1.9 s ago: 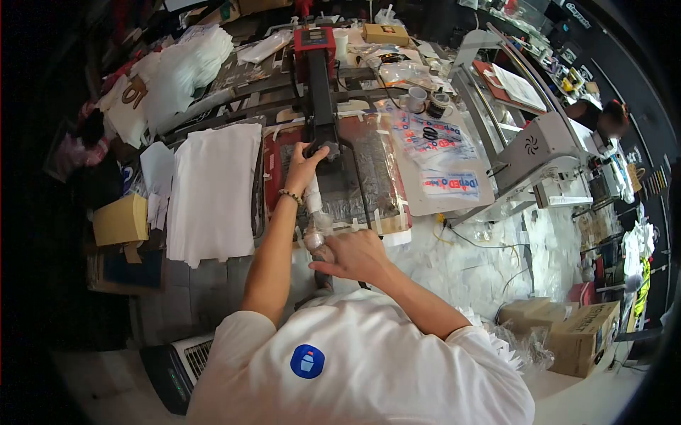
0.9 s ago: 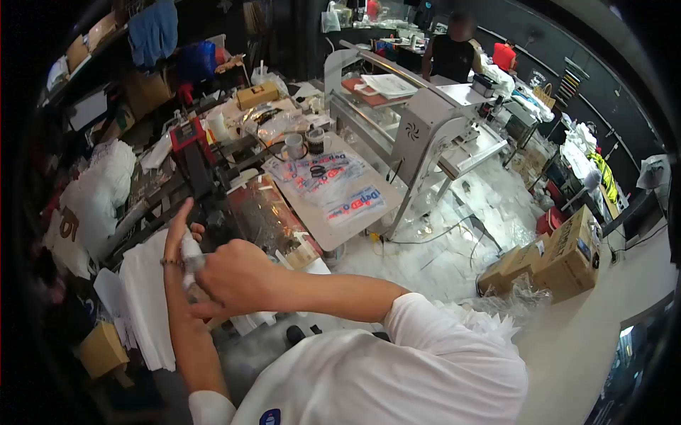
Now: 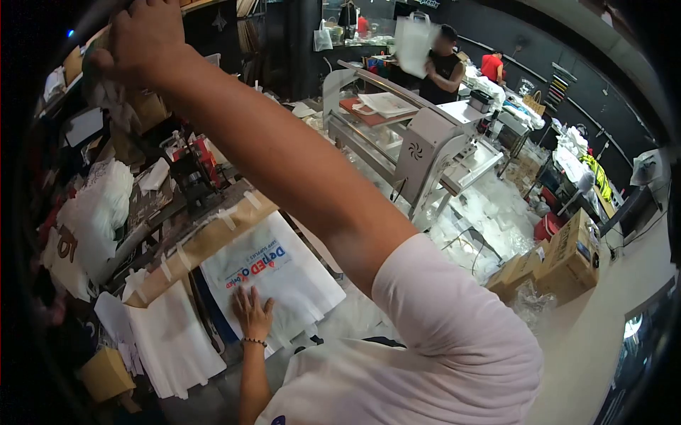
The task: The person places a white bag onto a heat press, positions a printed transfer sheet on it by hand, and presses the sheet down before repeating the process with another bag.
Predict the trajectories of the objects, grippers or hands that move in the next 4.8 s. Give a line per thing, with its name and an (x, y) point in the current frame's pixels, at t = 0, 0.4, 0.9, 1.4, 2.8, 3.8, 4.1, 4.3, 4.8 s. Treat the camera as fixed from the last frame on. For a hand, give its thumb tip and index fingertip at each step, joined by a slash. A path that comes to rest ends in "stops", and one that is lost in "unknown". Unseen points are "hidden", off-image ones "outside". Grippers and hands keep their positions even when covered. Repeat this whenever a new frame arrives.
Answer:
heat press upper platen with lever handle: (200, 242) (190, 219) (185, 205) (188, 181) stops
left hand: (271, 296)/(251, 283) (281, 263)/(262, 247) (283, 250)/(266, 232) (246, 265)/(229, 250) (225, 293)/(219, 293) (227, 299)/(223, 299) stops
right hand: (92, 61)/(125, 26) (106, 33)/outside (117, 65)/(125, 37) (281, 265)/(280, 245) (301, 267)/(317, 260) (296, 273)/(317, 259) (296, 272)/(315, 258) (296, 273)/(315, 255) (295, 272)/(317, 262)

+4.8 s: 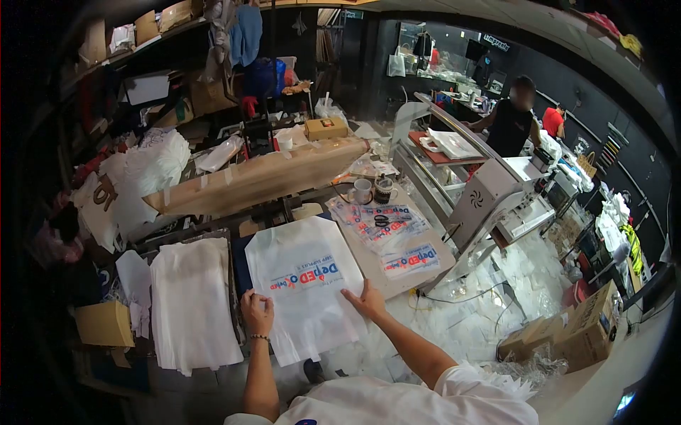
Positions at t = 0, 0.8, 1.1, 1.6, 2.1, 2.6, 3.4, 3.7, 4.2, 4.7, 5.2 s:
left hand: (269, 298)/(262, 298) (273, 298)/(266, 294) (340, 313)/(330, 290) (274, 277)/(267, 265) (276, 276)/(273, 276) (302, 286)/(300, 286) (327, 293)/(324, 295) (333, 294)/(331, 294) (330, 286)/(329, 287) (294, 277)/(284, 268) (292, 284)/(277, 271)
right hand: (343, 290)/(364, 285) (344, 289)/(365, 281) (345, 288)/(365, 281) (348, 285)/(364, 281) (348, 284)/(364, 282) (348, 285)/(365, 283) (348, 285)/(365, 283) (348, 284)/(364, 282) (348, 285)/(366, 281) (342, 261)/(352, 250) (329, 257)/(332, 252)

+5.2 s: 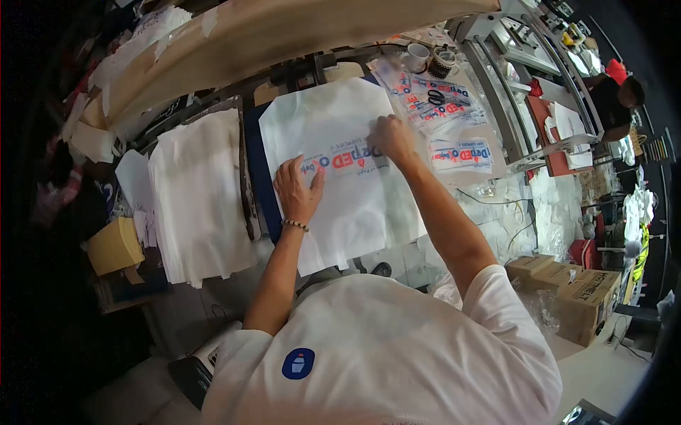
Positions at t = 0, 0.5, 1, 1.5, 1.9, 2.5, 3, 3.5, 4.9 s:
left hand: (320, 170)/(301, 154) (315, 171)/(294, 152) (333, 176)/(332, 178) (381, 200)/(384, 200) (329, 156)/(326, 140) (330, 138)/(328, 129) (340, 189)/(342, 178) (341, 190)/(342, 178) (349, 140)/(346, 137)
right hand: (370, 136)/(374, 130) (370, 136)/(374, 131) (404, 148)/(413, 143) (403, 172)/(412, 158) (398, 166)/(402, 156) (390, 184)/(399, 178) (363, 179)/(367, 172) (373, 170)/(377, 165) (398, 176)/(404, 164)

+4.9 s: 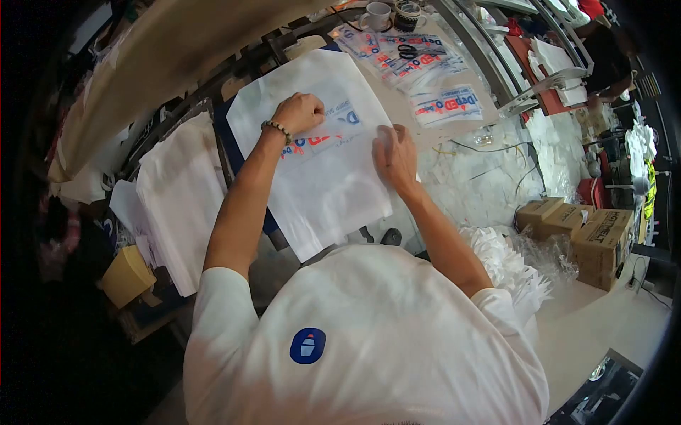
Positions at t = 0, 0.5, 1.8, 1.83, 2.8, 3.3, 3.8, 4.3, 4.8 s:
white bag with printed logo: (317, 149) (317, 149) (565, 277) (563, 285) (525, 314) (511, 324) hidden hidden hidden
clear transfer film: (322, 127) (277, 90) hidden hidden hidden hidden hidden hidden hidden
blank white bag: (179, 200) (179, 200) (179, 200) (179, 200) (208, 240) (246, 282) (324, 170) (322, 154) (312, 145)
left hand: (319, 113)/(316, 110) (289, 81)/(285, 82) (160, 218)/(150, 228) (159, 216)/(148, 224) unknown
right hand: (378, 139)/(382, 125) (378, 134)/(384, 119) (566, 314)/(581, 321) (561, 323)/(573, 333) unknown

